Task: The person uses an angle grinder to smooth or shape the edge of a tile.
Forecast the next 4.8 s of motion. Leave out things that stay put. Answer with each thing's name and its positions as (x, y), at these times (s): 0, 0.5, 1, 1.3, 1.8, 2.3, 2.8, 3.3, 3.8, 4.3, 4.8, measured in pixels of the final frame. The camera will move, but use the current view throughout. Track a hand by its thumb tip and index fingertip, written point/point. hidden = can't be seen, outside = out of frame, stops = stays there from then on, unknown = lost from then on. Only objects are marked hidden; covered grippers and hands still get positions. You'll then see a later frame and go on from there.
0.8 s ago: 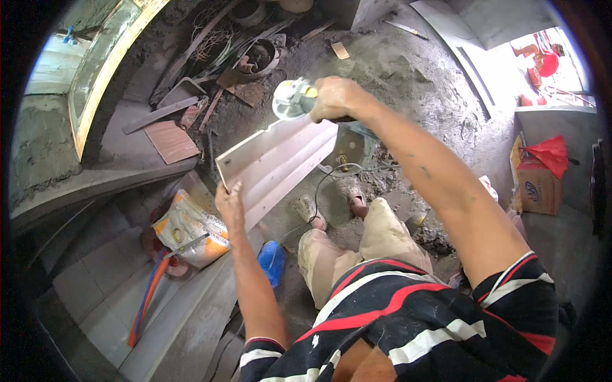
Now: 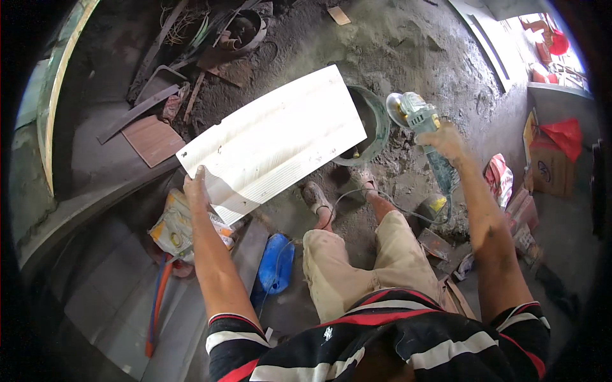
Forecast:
white rectangular tile: (274, 140) (297, 154) (315, 146) (312, 147) (306, 160) (294, 179) (307, 179) (314, 184) (320, 185) stops
corded angle grinder: (427, 132) (415, 118) (407, 126) (398, 121) (381, 113) (289, 67) (312, 58) (328, 68) (335, 71) (330, 74) (324, 77)
left hand: (201, 166)/(198, 167) (234, 189)/(232, 191) (263, 183)/(261, 185) (261, 182)/(260, 182) (257, 190)/(254, 184) (257, 191)/(254, 182) (287, 199)/(282, 189) (289, 192)/(282, 180) (293, 192)/(284, 178) stops
right hand: (421, 140)/(430, 135) (412, 128)/(420, 127) (405, 138)/(404, 130) (396, 133)/(397, 129) (376, 126)/(380, 116) (308, 91)/(314, 54) (342, 72)/(340, 43) (363, 80)/(350, 53) (373, 78)/(355, 56) (370, 82)/(354, 59) (364, 83)/(347, 64)

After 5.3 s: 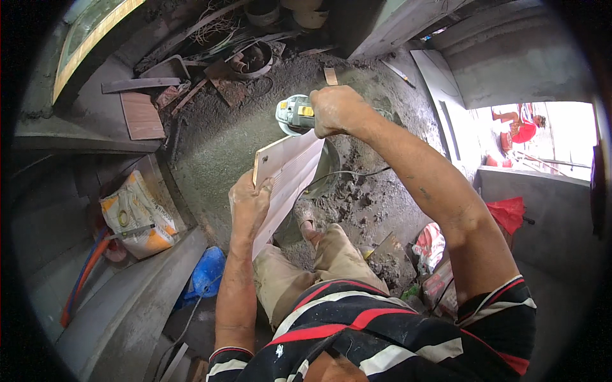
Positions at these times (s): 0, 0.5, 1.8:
white rectangular tile: (286, 180) (285, 180) (259, 172)
corded angle grinder: (310, 115) (311, 115) (362, 130)
left hand: (269, 181)/(265, 171) (267, 181)/(264, 172) (201, 164)/(198, 158)
right hand: (329, 126)/(326, 113) (329, 127)/(326, 115) (356, 146)/(367, 130)

